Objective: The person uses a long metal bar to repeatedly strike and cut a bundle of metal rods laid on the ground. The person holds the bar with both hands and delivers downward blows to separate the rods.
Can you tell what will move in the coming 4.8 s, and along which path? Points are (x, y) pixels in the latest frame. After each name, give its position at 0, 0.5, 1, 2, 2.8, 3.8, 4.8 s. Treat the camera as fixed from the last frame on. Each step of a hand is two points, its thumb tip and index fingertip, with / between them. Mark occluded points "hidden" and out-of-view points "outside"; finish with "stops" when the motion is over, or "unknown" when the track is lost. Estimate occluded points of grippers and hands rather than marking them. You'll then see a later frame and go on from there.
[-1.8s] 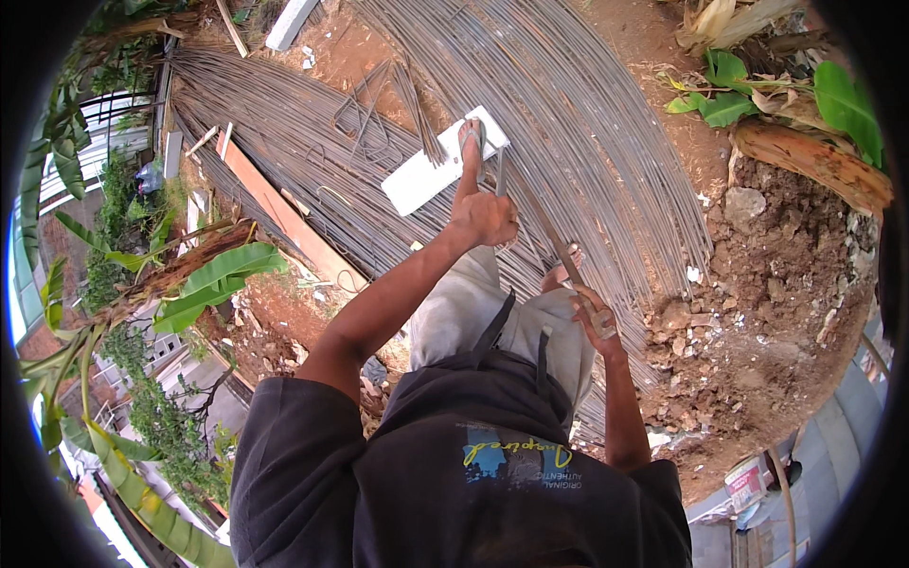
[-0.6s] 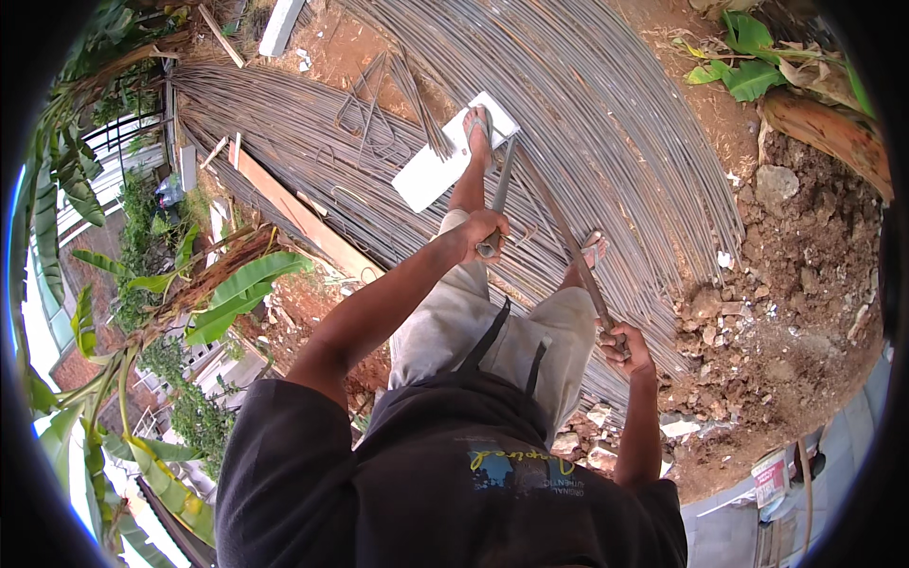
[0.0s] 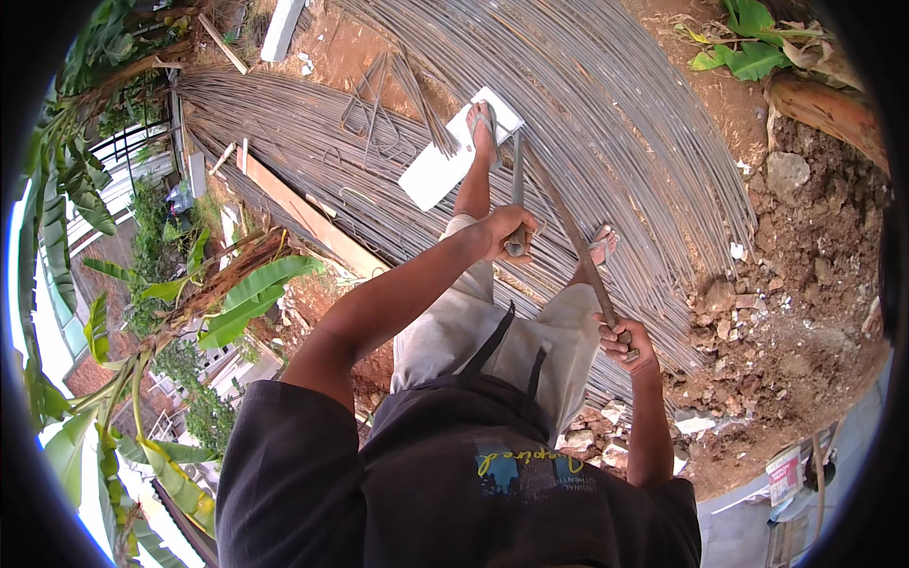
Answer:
grey metal pipe: (517, 192) (513, 199) (528, 196) (496, 186) (456, 233) (378, 131) (375, 106)
rusty bending bar with hooked end: (581, 248) (560, 240) (541, 276) (542, 267) (493, 290) (317, 116) (407, 191)
left hand: (535, 224)/(533, 229) (533, 234)/(528, 241) (555, 239)/(545, 249) (496, 178)/(543, 201) (508, 279)/(488, 268) (290, 90)/(280, 90) (457, 248)/(436, 256)
right hand: (617, 325)/(598, 321) (589, 323)/(578, 322) (552, 313)/(540, 307) (483, 275)/(473, 221) (417, 188)/(438, 200) (322, 79)/(331, 97) (384, 102)/(421, 113)

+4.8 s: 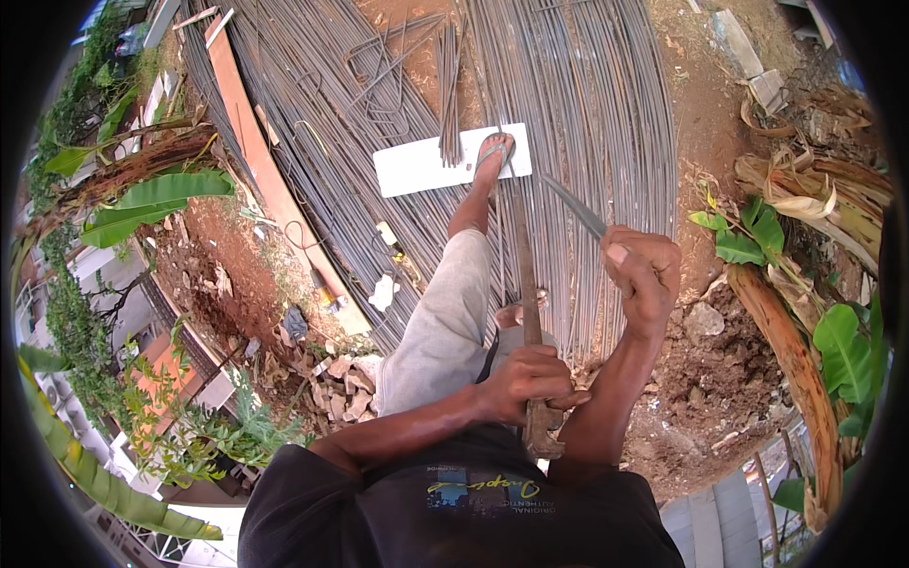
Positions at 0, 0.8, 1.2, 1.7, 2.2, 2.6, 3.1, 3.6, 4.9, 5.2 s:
grey metal pipe: (582, 216) (615, 406) (610, 345) (591, 308) (595, 320) (595, 309) (593, 312) (593, 320) stops
rusty bending bar with hooked end: (528, 298) (609, 400) (603, 343) (583, 314) (584, 321) (591, 313) (586, 318) (586, 322) (586, 323) (586, 332)
short rebar rod: (500, 131) (500, 131) (500, 131) (517, 162) (500, 140) (339, 101) hidden hidden hidden hidden
short rebar rod: hidden hidden hidden hidden hidden hidden (448, 117) (454, 119) (524, 160) (524, 160)
left hand: (578, 398)/(555, 396) (639, 448)/(654, 431) (495, 201)/(484, 209) (536, 194)/(532, 202) (507, 152)/(515, 155) (345, 129)/(348, 134) (450, 137)/(442, 134) (451, 144)/(457, 141) (516, 212)/(515, 213) (568, 278)/(577, 274)
right hand: (615, 249)/(628, 282) (622, 407)/(627, 403) (622, 391)/(627, 391) (606, 379)/(619, 380) (615, 403)/(624, 403) (618, 387)/(628, 386) (619, 397)/(629, 395) (612, 410)/(621, 408) (595, 395)/(608, 397) (580, 372)/(596, 381)

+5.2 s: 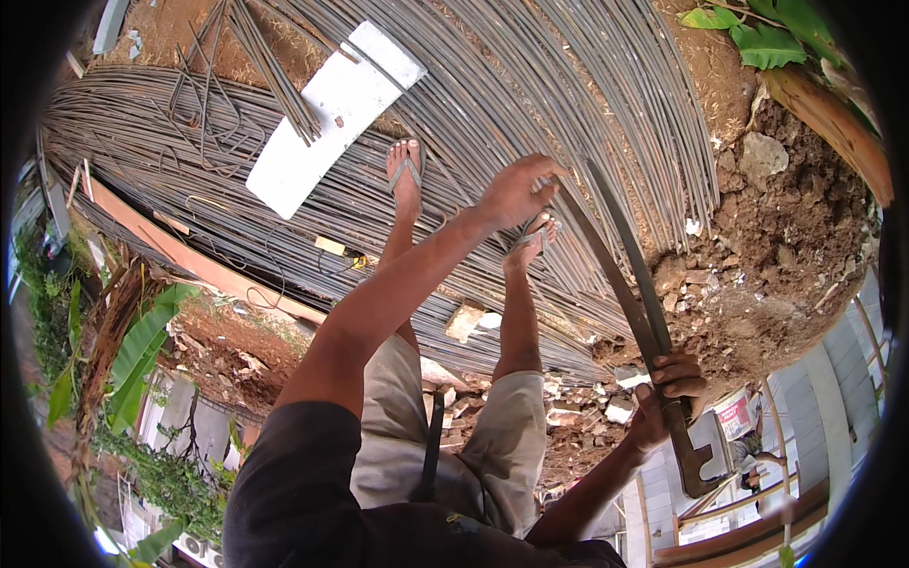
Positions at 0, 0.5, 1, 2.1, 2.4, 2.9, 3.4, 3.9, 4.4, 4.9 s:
grey metal pipe: (636, 263) (668, 304) (384, 396) (205, 251) (211, 261) (247, 259) (272, 255) (223, 235) (398, 254) (604, 277)
rusty bending bar with hooked end: (625, 298) (666, 369) (682, 328) (623, 320) (629, 331) (658, 347) (650, 346) (635, 325) (612, 295) (591, 297)
left hand: (554, 192)/(566, 177) (649, 285)/(658, 284) (446, 320)/(510, 310) (246, 165)/(241, 216) (248, 177)/(248, 229) (253, 183)/(273, 225) (235, 183)/(290, 208) (189, 177)/(231, 199) (427, 128)/(438, 191) (647, 243)/(613, 253)
right hand: (638, 389)/(672, 389) (664, 348)/(691, 355) (708, 338)/(705, 337) (667, 360)/(658, 353) (665, 361)/(652, 352) (681, 354)/(673, 359) (659, 343)/(654, 344) (664, 331)/(649, 339) (671, 338)/(657, 352) (638, 344)/(628, 355)

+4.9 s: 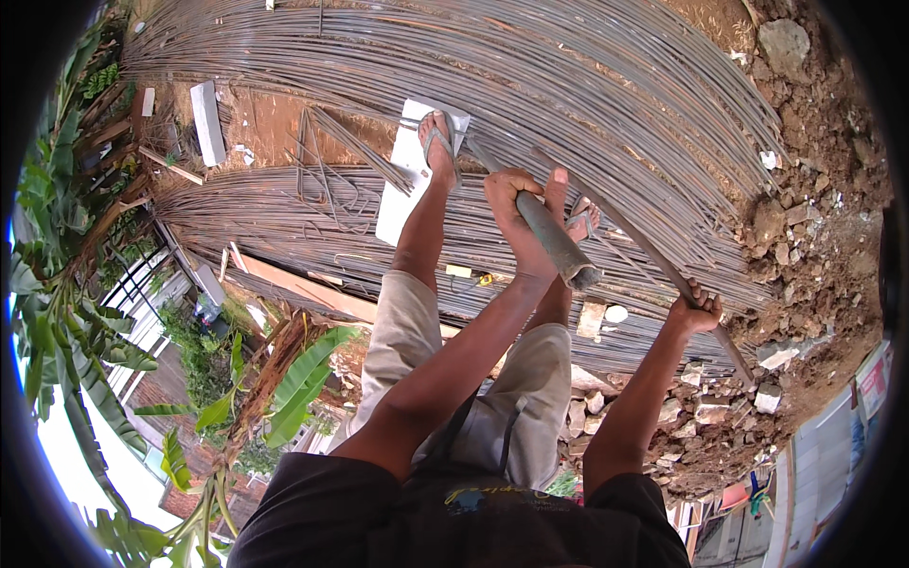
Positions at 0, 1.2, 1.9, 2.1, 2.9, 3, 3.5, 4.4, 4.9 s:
grey metal pipe: (533, 213) (503, 235) (484, 241) (484, 248) (478, 260) (481, 248) (475, 272) (359, 269) (411, 238)
rusty bending bar with hooked end: (656, 258) (600, 208) (594, 202) (594, 202) (585, 252) (589, 241) (608, 284) (404, 380) (294, 322)
left hand: (562, 177)/(536, 195) (513, 290)/(494, 247) (484, 295)/(492, 305) (492, 295)/(487, 316) (511, 298)/(505, 308) (515, 288)/(510, 296) (490, 275)/(496, 282) (372, 272)/(369, 281) (442, 285)/(457, 294)
right hand: (718, 297)/(706, 311) (677, 240)/(670, 240) (666, 225)/(660, 224) (667, 227)/(662, 231) (642, 308)/(640, 300) (655, 311)/(657, 292) (642, 383)/(670, 339) (429, 478)/(444, 486) (314, 421)/(317, 433)

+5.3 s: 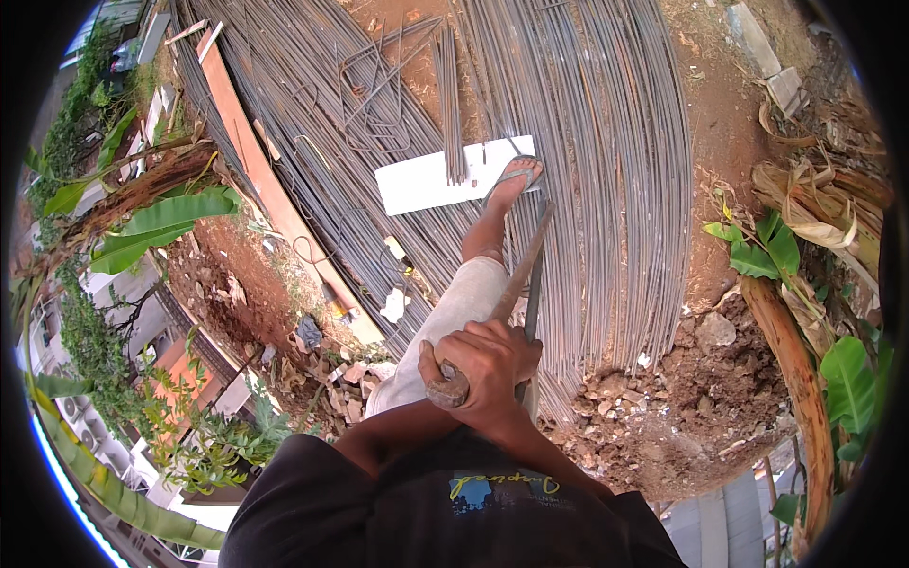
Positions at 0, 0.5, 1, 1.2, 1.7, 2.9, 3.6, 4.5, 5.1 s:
grey metal pipe: (534, 298) (544, 299) (509, 282) (499, 288) (514, 366) (551, 408) (580, 359) (576, 309) (584, 317)
rusty bending bar with hooked end: (511, 291) (498, 259) (563, 409) (570, 418) (557, 415) (544, 435) (583, 343) (587, 307) (597, 316)
short rebar rod: (516, 148) (516, 148) (516, 148) (516, 148) (516, 148) (516, 148) (516, 148) (516, 164) (348, 98)
left hand: (527, 343)/(521, 345) (549, 349)/(537, 347) (509, 291)/(503, 299) (511, 293)/(503, 300) (519, 377)/(516, 380) (568, 385)/(568, 394) (598, 365)/(591, 389) (532, 193)/(531, 199) (344, 129)/(332, 131)
right hand: (427, 352)/(448, 368) (405, 279)/(424, 286) (525, 451)/(537, 457) (561, 431)/(565, 440) (551, 436)/(558, 439) (549, 447)/(550, 449) (599, 405)/(604, 405) (628, 409)/(627, 411) (638, 419)/(633, 423)

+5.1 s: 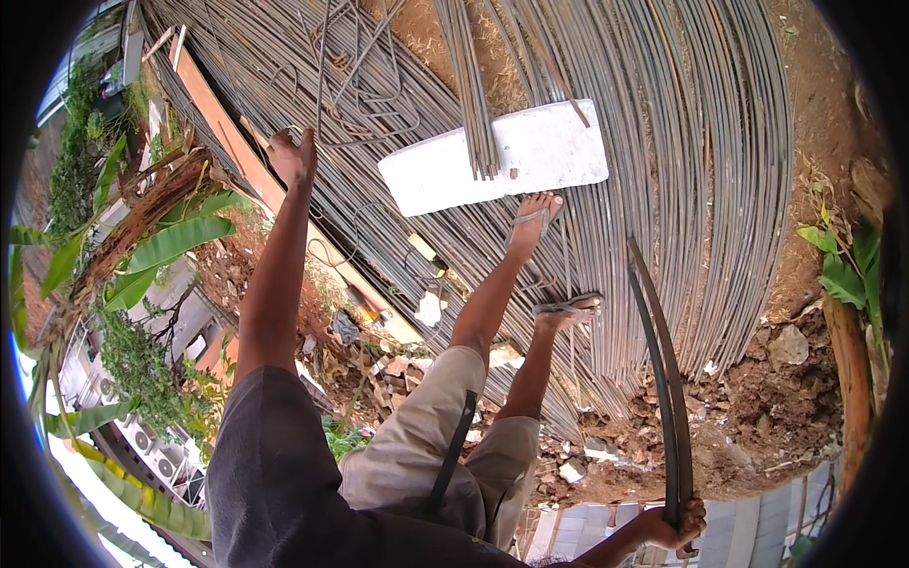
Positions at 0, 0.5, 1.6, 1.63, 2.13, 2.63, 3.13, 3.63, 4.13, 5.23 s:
grey metal pipe: (659, 376) (657, 378) (657, 421) (657, 424) (652, 486) (654, 489) (642, 488) (589, 422) (547, 491) (588, 444)
rusty bending bar with hooked end: (675, 376) (669, 377) (665, 409) (666, 415) (656, 457) (664, 374) (658, 480) (659, 469) (657, 462) (640, 428)
short rebar rod: (560, 78) (575, 96) (563, 167) (574, 179) (594, 198) stops
left hand: (312, 120)/(299, 123) (573, 93)/(562, 96) (573, 219)/(557, 205) (573, 220)/(557, 208) (646, 411)/(661, 416) (667, 378)/(679, 380) (617, 431)/(644, 425) (595, 423)/(591, 434) (569, 485)/(556, 491) (625, 427)/(612, 439)
right hand: (690, 522)/(682, 526) (688, 537)/(672, 540) (660, 533)/(661, 536) (660, 530)/(661, 534) (636, 514)/(668, 500) (626, 499)/(688, 480) (638, 497)/(642, 501) (664, 478)/(647, 478) (662, 479)/(650, 475) (645, 462)/(634, 463)

